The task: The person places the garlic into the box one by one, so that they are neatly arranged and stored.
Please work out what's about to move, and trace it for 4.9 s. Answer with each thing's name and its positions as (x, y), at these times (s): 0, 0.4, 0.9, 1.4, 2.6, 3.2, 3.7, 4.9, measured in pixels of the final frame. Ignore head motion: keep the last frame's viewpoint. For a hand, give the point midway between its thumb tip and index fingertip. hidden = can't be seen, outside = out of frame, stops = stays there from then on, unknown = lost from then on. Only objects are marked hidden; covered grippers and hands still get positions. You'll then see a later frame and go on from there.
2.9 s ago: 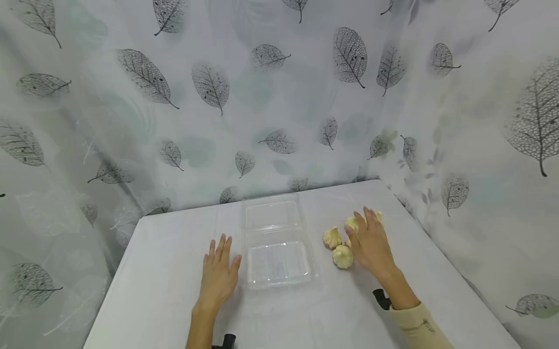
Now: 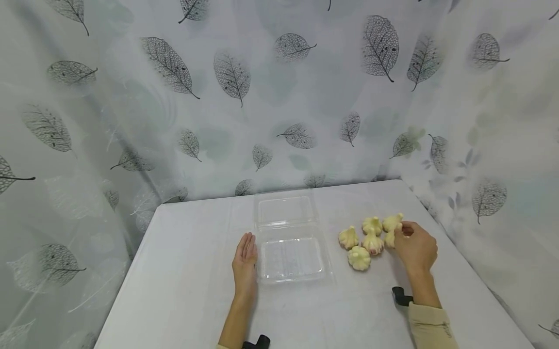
white garlic bulb: (391, 238) (391, 237) (390, 233) (384, 228) (368, 223) (351, 222) (336, 224) (320, 224)
right hand: (403, 226) (404, 223) (404, 220) (396, 215) (378, 211) (359, 209) (341, 211) (325, 213)

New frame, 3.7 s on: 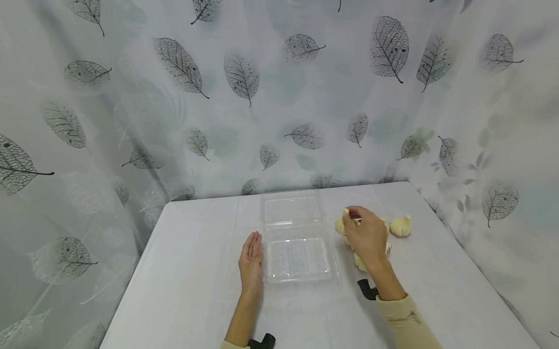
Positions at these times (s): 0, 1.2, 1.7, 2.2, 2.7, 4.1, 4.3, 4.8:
white garlic bulb: (342, 224) (327, 224) (322, 225) (318, 228) (315, 232) (313, 240) stops
right hand: (348, 211) (332, 213) (326, 215) (321, 217) (317, 220) stops

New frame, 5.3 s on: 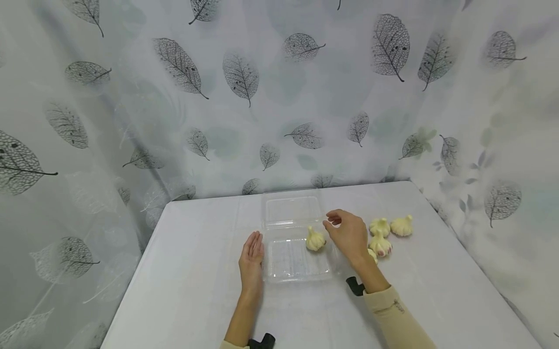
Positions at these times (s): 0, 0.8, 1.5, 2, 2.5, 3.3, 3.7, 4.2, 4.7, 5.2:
purple-tinged garlic bulb: (381, 246) (381, 246) (381, 246) (381, 246) (376, 245) (377, 243) (377, 242) (375, 239) (369, 237) (360, 235)
right hand: (328, 219) (360, 219) (378, 225) (376, 230) (380, 232) (383, 230) (384, 228) (381, 224) (375, 222) (366, 221)

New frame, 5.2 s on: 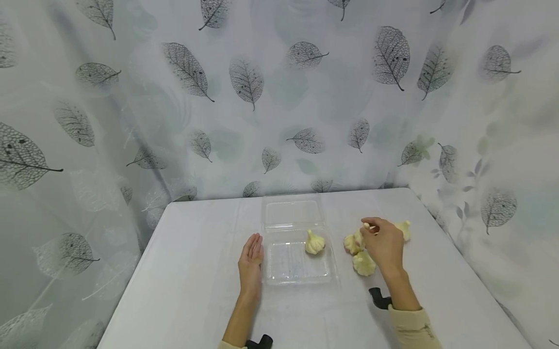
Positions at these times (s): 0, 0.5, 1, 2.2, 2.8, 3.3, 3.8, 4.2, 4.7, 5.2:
purple-tinged garlic bulb: (362, 237) (354, 235) (348, 233) (327, 234) (317, 235) (310, 237) (304, 239) (299, 240) (295, 239) (292, 241)
right hand: (366, 225) (359, 223) (352, 222) (329, 223) (319, 226) (311, 227) (305, 229) (301, 230) (300, 232) (299, 235)

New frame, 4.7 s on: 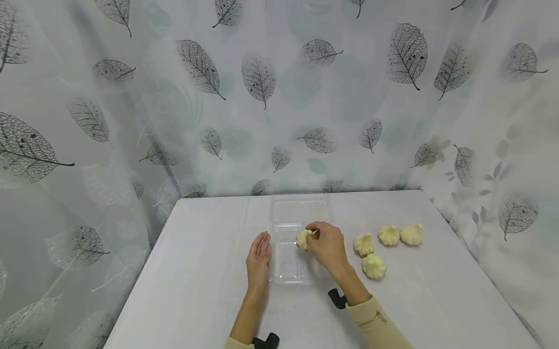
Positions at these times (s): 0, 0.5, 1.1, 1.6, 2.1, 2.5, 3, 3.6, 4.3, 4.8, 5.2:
right hand: (310, 233) (308, 235) (306, 235) (309, 234) (318, 230) (330, 233) (343, 238) (358, 245) (367, 256) (371, 260) (371, 260)

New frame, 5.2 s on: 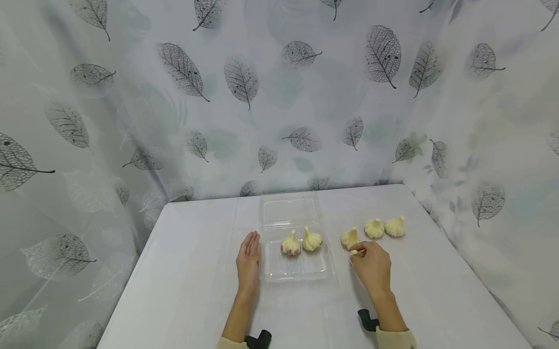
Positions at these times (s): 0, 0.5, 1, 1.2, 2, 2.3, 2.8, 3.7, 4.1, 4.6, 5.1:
white garlic bulb: (355, 257) (352, 258) (351, 256) (349, 255) (344, 250) (339, 249) (333, 245) (322, 241) (314, 240) (298, 238) (290, 237)
right hand: (356, 253) (357, 251) (357, 247) (357, 245) (352, 240) (348, 239) (340, 235) (328, 230) (318, 230) (305, 230) (296, 227)

